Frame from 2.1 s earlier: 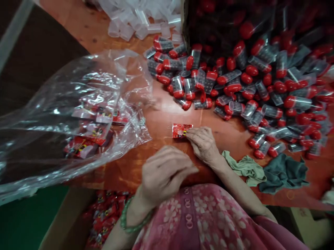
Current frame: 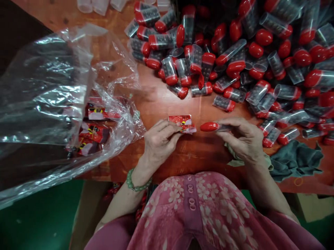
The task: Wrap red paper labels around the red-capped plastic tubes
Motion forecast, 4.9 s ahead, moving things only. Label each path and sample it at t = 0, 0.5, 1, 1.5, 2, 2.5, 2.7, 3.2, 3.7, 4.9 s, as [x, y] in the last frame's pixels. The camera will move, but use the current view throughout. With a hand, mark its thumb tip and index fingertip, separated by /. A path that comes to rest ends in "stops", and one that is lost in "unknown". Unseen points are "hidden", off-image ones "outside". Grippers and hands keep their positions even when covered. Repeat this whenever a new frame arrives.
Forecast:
red printed label sleeve: [185, 128] [182, 134] [183, 136] [181, 141] [178, 143] [169, 129] [170, 126] [166, 122] [163, 122] [166, 120]
clear tube with red cap: [216, 127] [205, 136] [200, 137] [197, 141] [194, 143] [184, 136] [184, 134] [183, 134] [182, 135] [179, 130]
left hand: [182, 130]/[182, 132] [183, 136]/[184, 138] [185, 139]/[184, 138] [190, 145]/[191, 139] [182, 157]/[173, 119] [176, 136]/[181, 134] [174, 137]/[179, 130] [173, 130]/[179, 126] [174, 129]/[180, 126] [179, 128]/[186, 125]
right hand: [216, 132]/[215, 125] [211, 139]/[200, 136] [205, 140]/[195, 137] [202, 145]/[193, 141] [200, 148]/[189, 138] [185, 145]/[181, 131] [184, 142]/[181, 129] [184, 142]/[184, 133] [184, 142]/[183, 136] [184, 140]/[185, 133]

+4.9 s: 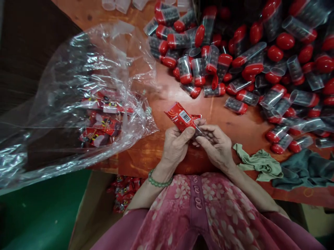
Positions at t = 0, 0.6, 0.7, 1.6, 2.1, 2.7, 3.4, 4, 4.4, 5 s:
red printed label sleeve: [181, 117] [189, 129] [192, 133] hidden hidden hidden hidden hidden hidden hidden
clear tube with red cap: [193, 128] [196, 133] [196, 136] hidden hidden hidden hidden hidden hidden hidden
red printed label sleeve: hidden hidden hidden [191, 134] [197, 141] [198, 147] [191, 149] [189, 152] [189, 156] [194, 154]
clear tube with red cap: [236, 106] [236, 106] [236, 106] [236, 106] [236, 106] [235, 106] [224, 130] [210, 145] [209, 148] [215, 139]
left hand: [195, 126]/[200, 124] [198, 135]/[210, 132] [199, 138]/[212, 135] unknown
right hand: [197, 138]/[198, 131] [198, 145]/[207, 136] [197, 148]/[209, 139] [196, 139]/[195, 126] [204, 142]/[200, 142] [223, 122]/[226, 117] [224, 131]/[226, 114] [211, 151]/[214, 137] [208, 152]/[205, 139] [213, 141]/[215, 127]

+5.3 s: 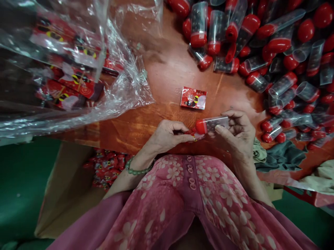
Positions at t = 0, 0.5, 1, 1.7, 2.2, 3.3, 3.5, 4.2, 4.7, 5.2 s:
red printed label sleeve: [192, 134] [190, 137] [191, 145] [188, 149] [197, 153] [201, 152] [195, 153] hidden hidden hidden
clear tube with red cap: [212, 125] [210, 132] [204, 135] [202, 139] [205, 145] [206, 148] [200, 149] hidden hidden hidden
clear tube with red cap: [271, 124] [271, 124] [271, 124] [271, 124] [271, 124] [271, 124] [271, 124] [271, 124] [271, 124] [263, 123]
light green cloth: [258, 151] [258, 151] [258, 151] [258, 151] [258, 151] [258, 151] [258, 151] [244, 144] [264, 156] [259, 152]
left hand: [196, 138]/[191, 138] [197, 140]/[193, 140] [201, 144]/[200, 146] [204, 144]/[198, 150] [210, 146]/[203, 150] [214, 146]/[209, 151] [209, 146]/[204, 149] unknown
right hand: [213, 127]/[223, 117] [213, 135]/[216, 123] [208, 136]/[208, 126] [204, 140]/[205, 130] [208, 137]/[204, 128] [203, 145]/[201, 131] [197, 145]/[191, 135] [253, 155]/[251, 143] [258, 154]/[256, 156] [264, 129]/[260, 117]

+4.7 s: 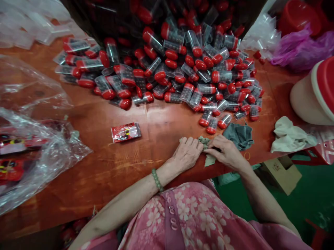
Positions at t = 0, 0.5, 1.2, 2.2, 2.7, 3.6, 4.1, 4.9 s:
red printed label sleeve: hidden hidden [125, 136] [122, 136] [114, 141] [130, 160] [136, 160] [138, 163]
clear tube with red cap: [206, 119] [203, 121] [169, 132] [139, 130] [135, 132] [145, 153] [147, 154] [150, 160]
light green cloth: [207, 149] [187, 150] stops
left hand: [199, 149]/[197, 148] [151, 141]/[152, 128] [126, 141]/[129, 136] [123, 138]/[127, 136] [121, 144]/[119, 143] [139, 158]/[144, 156] [141, 160]/[146, 161] [147, 168]/[149, 161]
right hand: [205, 149]/[208, 152] [206, 125]/[198, 118] [165, 138]/[161, 132] [137, 135]/[132, 127] [137, 139]/[131, 131] [144, 157]/[138, 156] [146, 158]/[139, 156] [150, 163]/[141, 159]

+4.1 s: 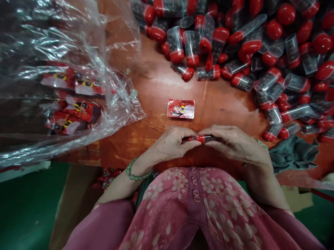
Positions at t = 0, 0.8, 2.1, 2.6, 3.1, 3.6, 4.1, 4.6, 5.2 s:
red printed label sleeve: [190, 140] [193, 144] [189, 147] [187, 144] [172, 130] [177, 125] [173, 121] [179, 112] [184, 113]
clear tube with red cap: [208, 139] [207, 145] [202, 147] [200, 144] [195, 134] [199, 135] [194, 132] [199, 128] [202, 125]
left hand: [199, 142]/[198, 143] [203, 152]/[201, 144] [199, 156]/[193, 155] [194, 148]/[194, 147] [184, 141]/[182, 130] [192, 139]/[193, 130] [193, 128]/[191, 121] [192, 122]/[192, 120] [198, 120]/[198, 116]
right hand: [206, 143]/[198, 137] [207, 148]/[199, 142] [202, 153]/[196, 144] [199, 149]/[197, 145] [193, 136]/[191, 128] [194, 140]/[192, 134] [191, 138]/[188, 132] [194, 133]/[191, 128] [198, 131]/[194, 125]

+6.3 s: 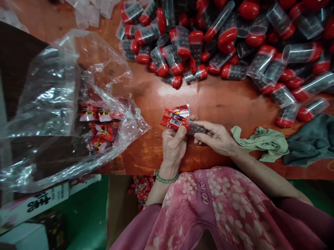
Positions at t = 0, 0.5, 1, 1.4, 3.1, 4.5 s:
red printed label sleeve: [175, 122] [172, 127] [168, 135] [172, 133] [114, 190] hidden
clear tube with red cap: [192, 128] [191, 131] [177, 136] [177, 134] [118, 190] hidden
left hand: [188, 126]/[190, 121] [183, 130]/[185, 123] [171, 139]/[179, 133] [176, 135]/[180, 135] [115, 191]/[121, 190] [120, 186]/[108, 180]
right hand: [193, 137]/[187, 127] [194, 139]/[187, 116] [182, 144]/[186, 133] [179, 144]/[189, 133] [172, 149]/[164, 139] [189, 123]/[181, 117]

